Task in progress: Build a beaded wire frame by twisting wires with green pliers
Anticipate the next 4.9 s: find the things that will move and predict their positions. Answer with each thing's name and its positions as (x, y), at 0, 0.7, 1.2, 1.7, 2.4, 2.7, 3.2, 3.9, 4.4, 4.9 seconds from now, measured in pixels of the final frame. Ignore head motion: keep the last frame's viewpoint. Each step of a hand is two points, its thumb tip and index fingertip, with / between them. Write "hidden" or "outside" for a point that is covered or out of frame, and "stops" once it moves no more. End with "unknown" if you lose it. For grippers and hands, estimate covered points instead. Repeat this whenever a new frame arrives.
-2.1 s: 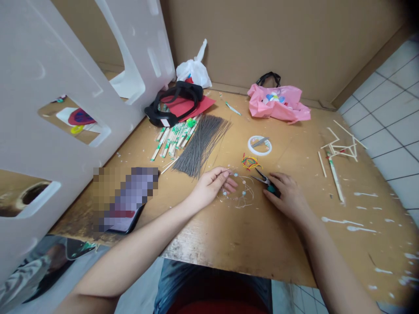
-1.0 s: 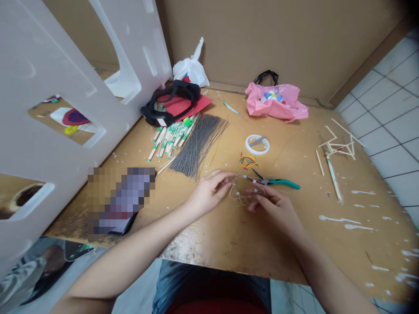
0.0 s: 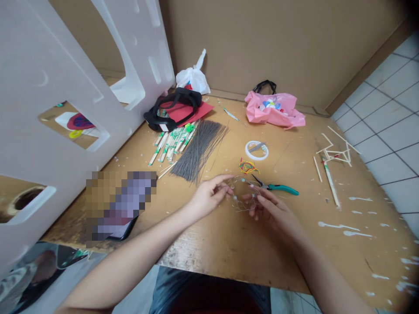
beaded wire frame: (243, 194) (244, 196) (245, 195) (235, 208) (227, 199) (229, 203) stops
left hand: (230, 189)/(235, 178) (233, 195)/(240, 181) (233, 192)/(237, 180) (231, 191)/(228, 192) (221, 186)/(222, 184) (227, 190)/(224, 183) (219, 177)/(220, 170) (228, 192)/(227, 193) (236, 189)/(231, 191) (234, 191)/(230, 193)
right hand: (257, 197)/(249, 187) (259, 195)/(247, 189) (264, 193)/(250, 189) (252, 202)/(242, 199) (271, 154)/(269, 154) (265, 148)/(264, 148) unknown

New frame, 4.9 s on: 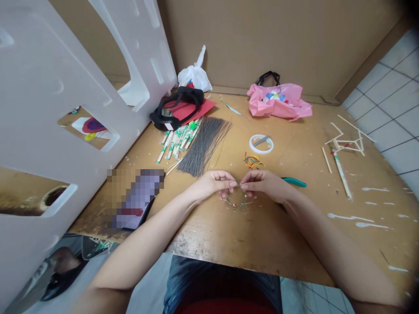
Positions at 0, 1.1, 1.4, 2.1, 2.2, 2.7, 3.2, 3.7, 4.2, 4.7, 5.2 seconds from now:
green-handled pliers: (286, 181) (286, 181) (286, 181) (286, 181) (286, 181) (274, 184) (279, 182) (274, 186) stops
right hand: (241, 187)/(243, 187) (240, 188)/(244, 188) (240, 186)/(243, 187) (235, 191)/(239, 193) (235, 192)/(240, 193) (270, 194)/(271, 178) (285, 190)/(286, 181) (280, 186)/(275, 177) stops

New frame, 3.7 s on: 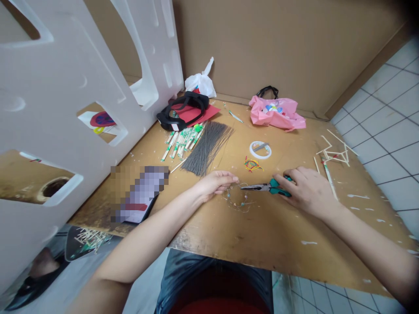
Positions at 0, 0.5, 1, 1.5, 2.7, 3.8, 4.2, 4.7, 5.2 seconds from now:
green-handled pliers: (274, 187) (272, 187) (272, 186) (272, 186) hidden (264, 187) (264, 188) (264, 189) (270, 192)
left hand: (241, 179)/(237, 183) (241, 180)/(236, 184) (241, 180)/(236, 185) (240, 180)/(235, 184) (242, 184)/(236, 191) (242, 176)/(228, 185) (242, 178)/(228, 186) (239, 176)/(226, 185) (237, 179)/(231, 187)

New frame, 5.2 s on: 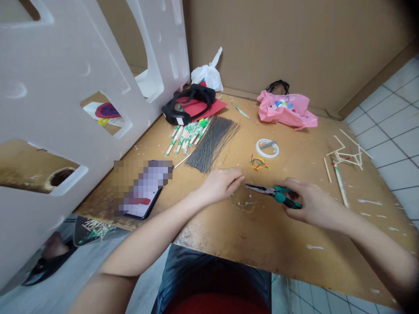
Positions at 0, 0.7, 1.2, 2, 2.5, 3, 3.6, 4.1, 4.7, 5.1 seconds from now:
green-handled pliers: (278, 194) (282, 187) stops
left hand: (243, 179)/(236, 187) (242, 173)/(234, 181) (247, 185)/(240, 186) (245, 180)/(243, 177) (243, 183)/(242, 185) (245, 170)/(241, 176) (246, 173)/(245, 178) (247, 175)/(245, 181) stops
right hand: (288, 204)/(274, 189) (281, 195)/(284, 184) (259, 183)/(252, 182) (267, 181)/(264, 183) (271, 182)/(268, 185) (270, 185)/(267, 186) (261, 193)/(254, 191) (258, 194)/(251, 191) (255, 196)/(248, 193) (254, 196)/(247, 194)

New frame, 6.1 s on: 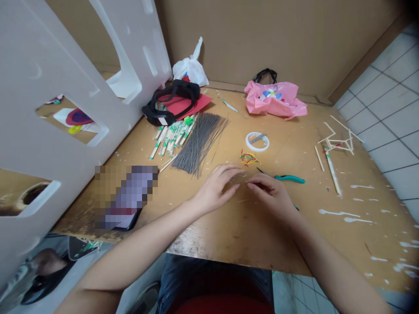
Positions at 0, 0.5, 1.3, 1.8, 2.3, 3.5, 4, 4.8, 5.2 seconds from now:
beaded wire frame: (230, 185) (218, 225) (235, 206) (244, 189) (250, 173) (278, 141) (269, 139) (271, 143) (271, 144)
left hand: (238, 186)/(245, 174) (240, 186)/(246, 186) (235, 196)/(231, 196) (240, 182)/(234, 191) (246, 168)/(242, 177) (268, 126)/(258, 137) (265, 123)/(256, 136) (266, 125)/(265, 137) (266, 122)/(261, 137)
right hand: (249, 185)/(246, 187) (249, 187)/(245, 189) (253, 185)/(250, 188) (252, 191)/(247, 193) (260, 179)/(254, 175) (309, 133)/(297, 140) (295, 135)/(283, 145) (293, 139)/(280, 150) (292, 135)/(278, 149)

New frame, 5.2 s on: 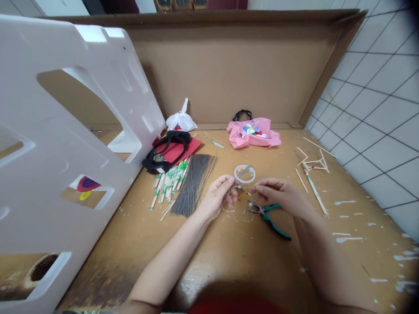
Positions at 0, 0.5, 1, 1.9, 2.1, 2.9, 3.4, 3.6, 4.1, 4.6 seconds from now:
beaded wire frame: (238, 201) (238, 201) (237, 201) (236, 203) (236, 203) (241, 210) (238, 197) (237, 199) (241, 203) (243, 205)
left hand: (236, 178)/(238, 184) (236, 178)/(232, 186) (238, 178)/(233, 187) (239, 180)/(235, 188) (239, 180)/(234, 188) (247, 190)/(245, 190) (233, 176)/(231, 181) (232, 178)/(231, 181) (234, 184)/(238, 184) (236, 190)/(240, 193)
right hand: (256, 187)/(252, 193) (252, 189)/(248, 193) (250, 192)/(242, 189) (247, 194)/(244, 195) (247, 194)/(240, 194) (248, 188)/(246, 190) (241, 192)/(240, 190) (242, 188)/(242, 194) (244, 193)/(241, 194) (247, 196)/(242, 195)

